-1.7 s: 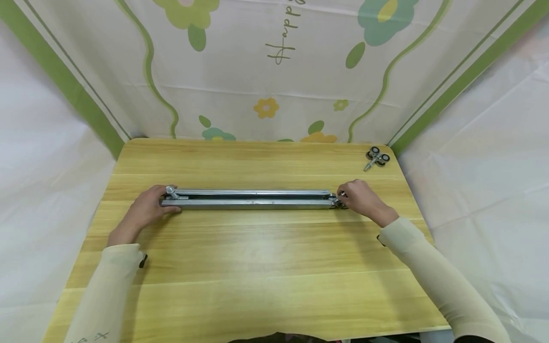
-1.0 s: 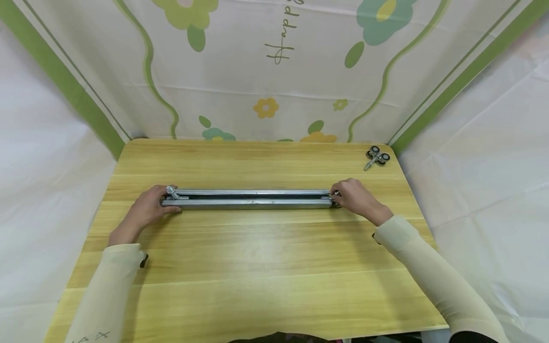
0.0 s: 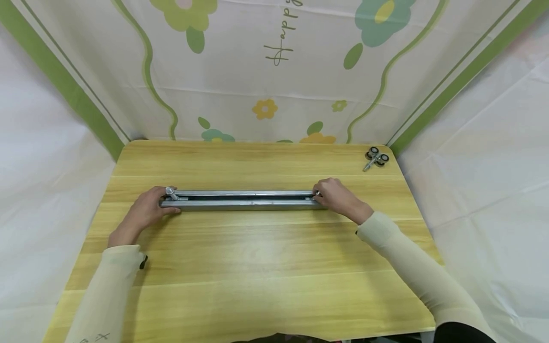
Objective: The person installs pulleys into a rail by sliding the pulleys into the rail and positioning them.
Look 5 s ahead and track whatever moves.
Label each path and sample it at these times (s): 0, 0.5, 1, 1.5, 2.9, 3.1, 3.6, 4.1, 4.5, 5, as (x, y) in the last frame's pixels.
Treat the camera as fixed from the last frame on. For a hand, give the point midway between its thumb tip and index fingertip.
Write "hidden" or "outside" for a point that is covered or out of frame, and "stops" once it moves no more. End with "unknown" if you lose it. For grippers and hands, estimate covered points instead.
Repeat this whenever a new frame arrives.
metal four-wheel pulley with bolt: (315, 197) (306, 197) (295, 197) (284, 197) (250, 199) stops
right hand: (313, 198) (305, 197) (294, 197) (283, 196) (250, 197) (249, 197) (247, 199) (283, 178) (342, 166) (371, 167)

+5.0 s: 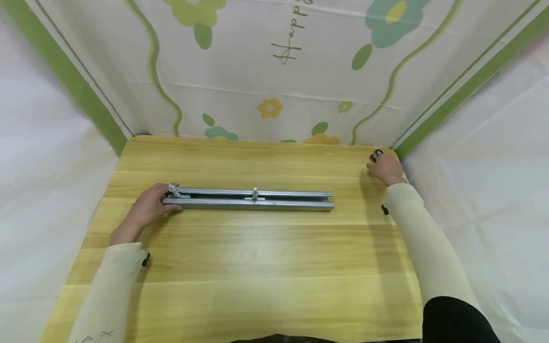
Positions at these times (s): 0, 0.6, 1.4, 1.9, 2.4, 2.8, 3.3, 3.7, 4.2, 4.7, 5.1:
metal four-wheel pulley with bolt: (377, 156) (377, 156) (379, 164) (377, 170) (372, 180) (373, 186) (371, 188) (368, 195) (353, 201) (344, 201) (342, 201)
right hand: (375, 170) (378, 166) (387, 175) (387, 179) (388, 182) (385, 183) (381, 185) (374, 191) (358, 199) (349, 200) (346, 200)

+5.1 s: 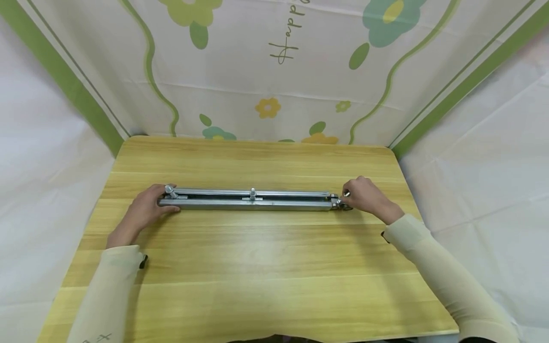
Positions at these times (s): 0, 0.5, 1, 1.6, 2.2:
metal four-wheel pulley with bolt: (340, 201) (336, 201) (331, 200) (323, 199) (314, 198)
right hand: (344, 199) (337, 201) (332, 201) (325, 199) (316, 199)

